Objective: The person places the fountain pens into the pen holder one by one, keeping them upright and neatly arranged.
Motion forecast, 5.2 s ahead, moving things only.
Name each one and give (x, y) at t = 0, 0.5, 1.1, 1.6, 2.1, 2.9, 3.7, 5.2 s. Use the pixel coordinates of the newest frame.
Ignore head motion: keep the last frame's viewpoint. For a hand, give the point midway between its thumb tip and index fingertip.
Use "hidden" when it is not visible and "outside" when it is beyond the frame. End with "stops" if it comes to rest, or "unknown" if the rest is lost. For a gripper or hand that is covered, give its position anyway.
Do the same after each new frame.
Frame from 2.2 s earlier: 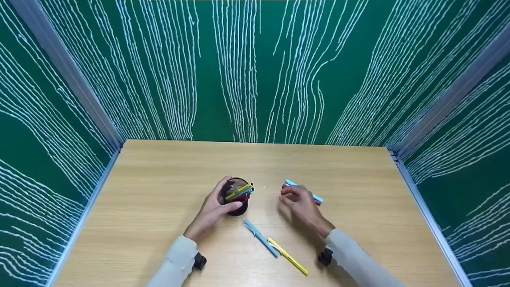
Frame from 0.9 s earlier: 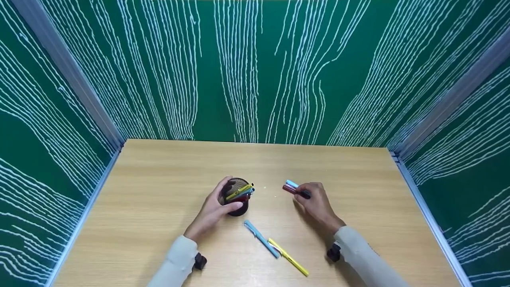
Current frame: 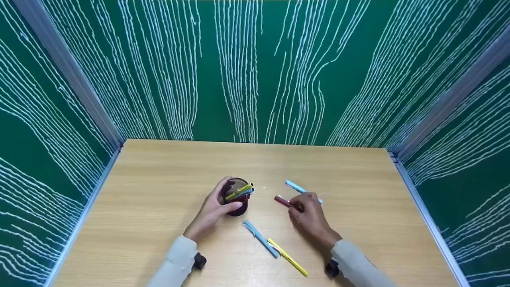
dark red fountain pen: (288, 204) (286, 208) (286, 209) (284, 206) (292, 199) (289, 193) (282, 180) (254, 186)
right hand: (299, 204) (297, 208) (293, 209) (294, 207) (301, 199) (299, 189) (294, 176) (265, 185)

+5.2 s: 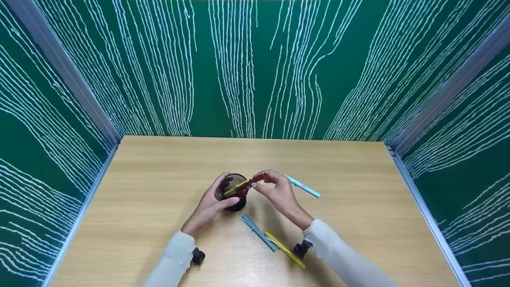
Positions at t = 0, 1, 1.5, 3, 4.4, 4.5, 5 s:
dark red fountain pen: (252, 181) (242, 186) (240, 190) stops
right hand: (262, 179) (263, 181) (273, 182) (308, 181) (303, 187) (303, 187) (311, 180)

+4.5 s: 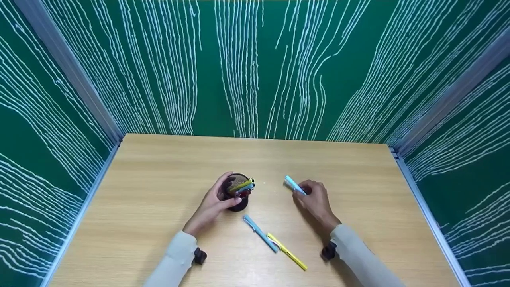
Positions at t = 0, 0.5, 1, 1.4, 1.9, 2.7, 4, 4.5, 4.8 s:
light blue fountain pen: (300, 189) (305, 181) (307, 180) (300, 177) (290, 175) (275, 171) (255, 186) stops
right hand: (305, 188) (313, 181) (314, 174) (310, 173) (300, 171) (284, 168) (265, 184) stops

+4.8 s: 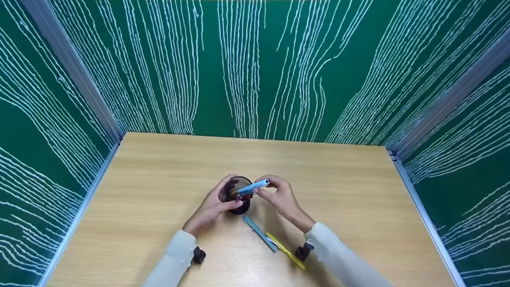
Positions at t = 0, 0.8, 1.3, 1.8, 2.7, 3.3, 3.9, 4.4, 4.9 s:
light blue fountain pen: (253, 187) (243, 189) stops
yellow fountain pen: (285, 251) (285, 251) (285, 251) (285, 251) (285, 251) (282, 247) (285, 246) (285, 245) (284, 239)
right hand: (264, 185) (264, 185) (270, 190) (283, 203) (288, 234) (286, 243) (287, 243) (288, 243) (290, 238)

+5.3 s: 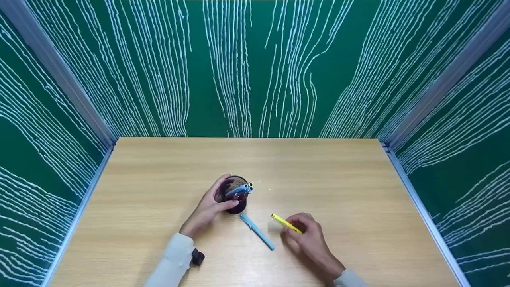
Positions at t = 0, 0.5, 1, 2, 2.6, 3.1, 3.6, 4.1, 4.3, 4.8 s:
yellow fountain pen: (288, 225) (290, 209) (285, 193) (269, 179) (255, 171) (249, 174) (246, 180) (245, 182) (244, 182) (237, 186)
right hand: (294, 224) (297, 208) (294, 193) (278, 175) (266, 167) (260, 171) (259, 179) stops

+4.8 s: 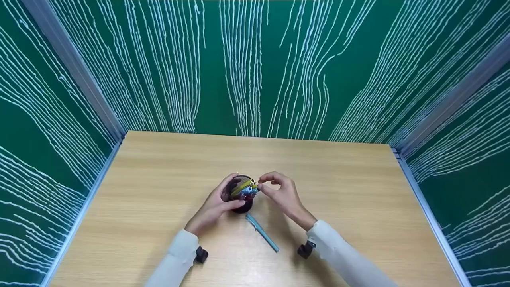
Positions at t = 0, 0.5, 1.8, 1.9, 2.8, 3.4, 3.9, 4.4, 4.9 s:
right hand: (269, 181) (273, 193) (268, 222) (268, 223) (264, 228) (264, 227) (265, 227) (265, 227) (269, 225)

